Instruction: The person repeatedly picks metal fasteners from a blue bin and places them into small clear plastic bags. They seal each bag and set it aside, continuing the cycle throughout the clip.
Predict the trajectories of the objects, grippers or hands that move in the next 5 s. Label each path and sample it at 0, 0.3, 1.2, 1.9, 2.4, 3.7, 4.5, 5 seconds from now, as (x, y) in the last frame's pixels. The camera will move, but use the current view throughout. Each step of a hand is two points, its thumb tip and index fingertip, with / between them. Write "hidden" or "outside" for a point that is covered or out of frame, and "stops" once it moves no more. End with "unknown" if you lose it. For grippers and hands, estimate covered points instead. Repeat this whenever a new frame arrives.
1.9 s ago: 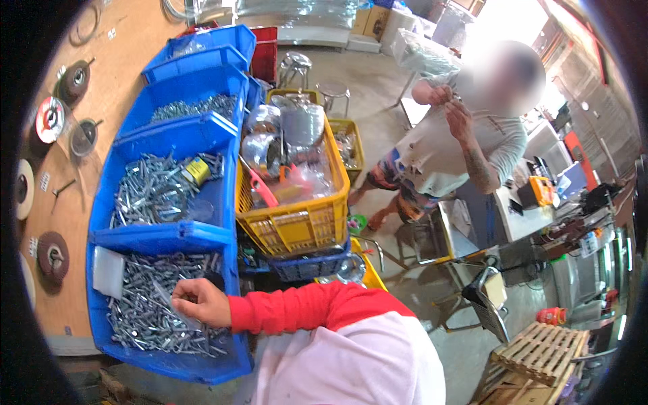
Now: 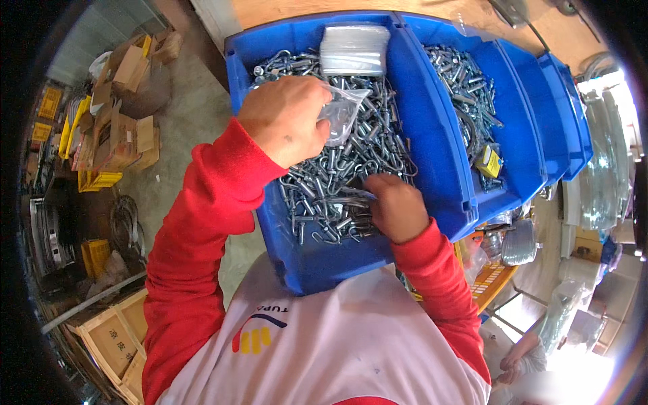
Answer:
small clear zip bag: (342, 113) (343, 111) (330, 119) (372, 151) (368, 132) (381, 131) (371, 160) (365, 150)
metal hook bolt: hidden (345, 196) (382, 169) (373, 161) hidden hidden hidden hidden
clear plastic scrap: hidden hidden hidden hidden hidden hidden (481, 180) (459, 153)
left hand: (321, 123)/(322, 100) (317, 122)/(318, 109) (305, 136)/(310, 126) (361, 176)/(352, 142) (343, 131)/(352, 118) (365, 137)/(392, 112) (335, 161)/(370, 124) (336, 158)/(368, 128)
right hand: (370, 201)/(366, 190) (341, 192)/(347, 183) (389, 164)/(375, 155) (379, 173)/(386, 147) (344, 195)/(339, 182) (419, 169)/(420, 153) (498, 173)/(498, 166) (471, 169)/(472, 171)

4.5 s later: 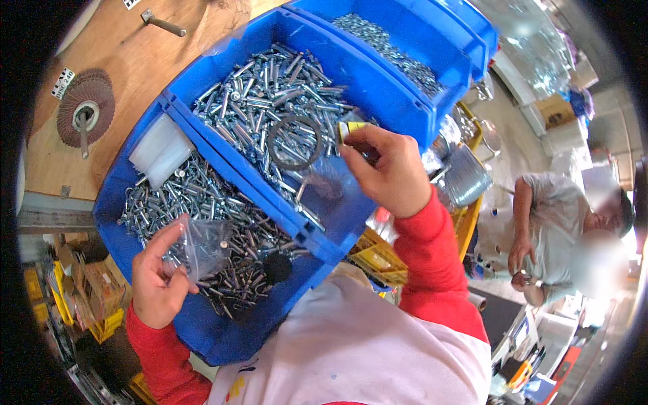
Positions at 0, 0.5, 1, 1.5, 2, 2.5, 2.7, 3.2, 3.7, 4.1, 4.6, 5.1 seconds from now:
small clear zip bag: (206, 248) (208, 234) (208, 234) (208, 233) (206, 233) (216, 225) (208, 230) (209, 229) (201, 231) (191, 236) (201, 233) (212, 229)
clear plastic scrap: (322, 184) (312, 156) (343, 60) hidden hidden hidden hidden hidden hidden hidden hidden hidden
few steel bolts: hidden hidden hidden hidden hidden (303, 95) (192, 215) hidden hidden hidden hidden hidden
left hand: (180, 270)/(185, 223) (189, 259)/(198, 216) (190, 258)/(196, 214) (192, 255)/(199, 212) (195, 253)/(198, 210) (209, 242)/(209, 199) (212, 242)/(212, 204) (210, 243)/(204, 201) (183, 249)/(182, 214) (173, 245)/(169, 218) (181, 249)/(179, 218) (197, 245)/(200, 208)
right hand: (339, 162)/(338, 151) (332, 162)/(338, 162) (384, 70)/(374, 76) (344, 142)/(349, 135) (290, 108)/(295, 103) (301, 81)/(293, 80) (192, 219)/(180, 198) (174, 228)/(157, 188) (415, 70)/(415, 67) (358, 67)/(354, 58) (422, 70)/(411, 68) (426, 76)/(402, 69)

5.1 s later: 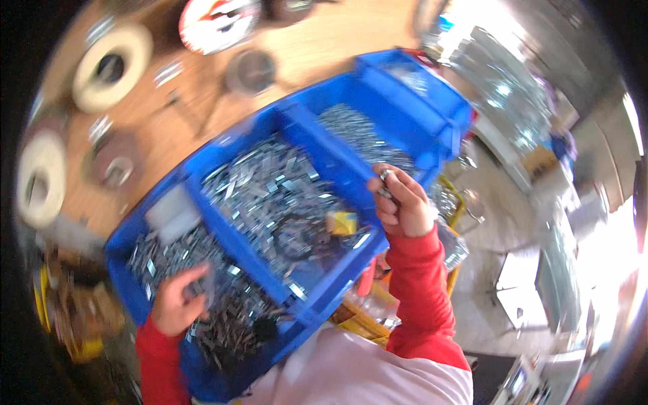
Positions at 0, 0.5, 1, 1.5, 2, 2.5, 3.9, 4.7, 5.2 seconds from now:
small clear zip bag: (215, 289) (217, 285) (220, 279) (219, 280) (221, 286) (174, 323) (201, 335) (193, 348) (200, 351)
left hand: (201, 299)/(205, 270) (218, 299)/(221, 273) (219, 298)/(220, 268) (216, 298)/(219, 267) (223, 310)/(214, 301) (138, 319)/(118, 290) (176, 321)/(173, 327) (175, 336)/(169, 338) (172, 340)/(166, 339)
right hand: (391, 174)/(373, 168) (204, 277)/(192, 267) (186, 268)/(180, 251) (185, 270)/(180, 255) (235, 274)/(238, 266) (213, 282)/(211, 249) (209, 304)/(214, 296) (211, 326)/(210, 322) (220, 334)/(216, 329)

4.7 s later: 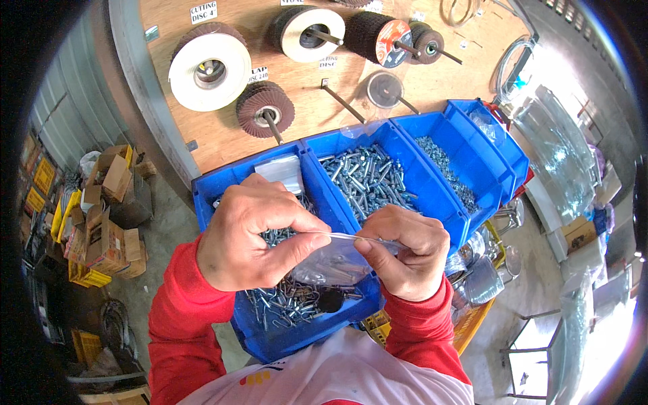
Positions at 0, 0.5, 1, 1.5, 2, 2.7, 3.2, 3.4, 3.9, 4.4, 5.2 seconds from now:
small clear zip bag: (332, 259) (323, 271) (369, 281) (473, 222) hidden hidden hidden hidden hidden hidden hidden
small clear zip bag: hidden hidden hidden hidden hidden hidden hidden hidden (277, 185) (269, 188) (298, 315)
left hand: (325, 242)/(318, 242) (307, 251)/(300, 249) (331, 250)/(328, 246) (362, 251)/(358, 220) (336, 238)/(334, 218) (321, 223)/(325, 213) (280, 193)/(276, 184) (281, 199)/(276, 194) (275, 206)/(273, 198) (268, 193)/(275, 201) (287, 315)/(293, 313)
right hand: (355, 245)/(360, 238) (343, 262)/(345, 255) (402, 292)/(404, 289) (485, 220)/(479, 222) (505, 207)/(494, 211) (453, 299)/(455, 299) (422, 265)/(421, 268) (398, 272)/(399, 272) (345, 286)/(348, 284) (333, 278)/(337, 276) (311, 303)/(311, 297)

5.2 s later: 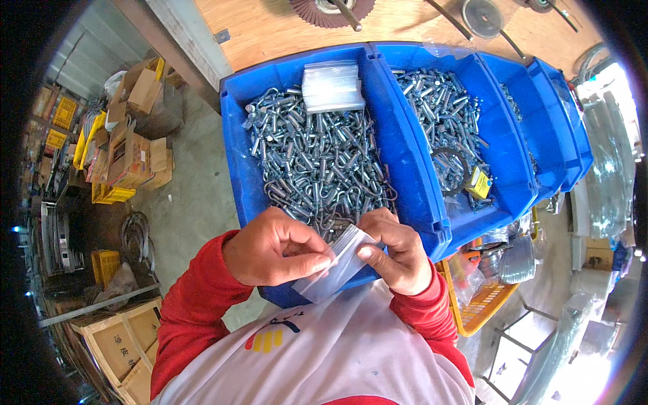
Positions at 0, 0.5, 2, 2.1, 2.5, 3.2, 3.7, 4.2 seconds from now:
small clear zip bag: (336, 265) (326, 205) (336, 170) (348, 172) (346, 184) (340, 176) (337, 203) (342, 205)
flat black ring: (449, 170) (449, 170) (449, 170) (449, 170) (449, 170) (449, 170) (449, 170) (436, 174)
metal hook bolt: hidden hidden (366, 203) (337, 201) hidden hidden hidden hidden
left hand: (323, 264)/(330, 261) (339, 261)/(330, 258) (313, 177)/(319, 162) (320, 187)/(329, 172) (325, 188)/(341, 165) (322, 180)/(340, 153) (312, 202)/(351, 171) (321, 207)/(346, 184)
right hand: (355, 251)/(356, 243) (337, 262)/(346, 257) (345, 215)/(347, 207) (335, 210)/(340, 201) (350, 195)/(358, 193) (359, 226)/(361, 222) (355, 227)/(359, 202) (451, 173)/(459, 170)

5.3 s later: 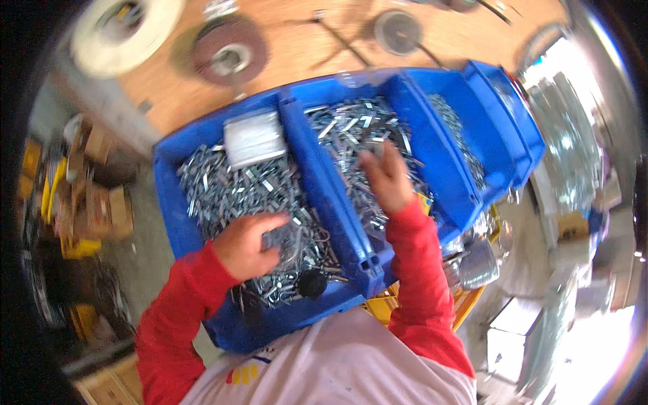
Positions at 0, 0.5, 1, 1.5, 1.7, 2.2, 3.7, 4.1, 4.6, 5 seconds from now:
small clear zip bag: (287, 243) (298, 239) (277, 243) (282, 238) (292, 248) (296, 260) (289, 246) (297, 252) (294, 250) (292, 251)
handful of small nuts: hidden hidden hidden hidden hidden hidden (482, 214) (417, 268) (434, 254) (423, 254)
left hand: (272, 250)/(287, 220) (286, 253)/(299, 225) (259, 247)/(277, 214) (266, 251)/(281, 218) (272, 260)/(292, 226) (274, 249)/(291, 244) (272, 240)/(286, 228) (282, 251)/(295, 237) (273, 246)/(289, 234) (273, 245)/(286, 233)
right hand: (356, 156)/(358, 151) (308, 222)/(306, 209) (491, 186)/(478, 186) (325, 263)/(320, 241) (315, 272)/(311, 261) (487, 175)/(486, 173) (494, 201)/(481, 187) (452, 245)/(412, 227) (453, 237)/(429, 214) (458, 231)/(426, 218)

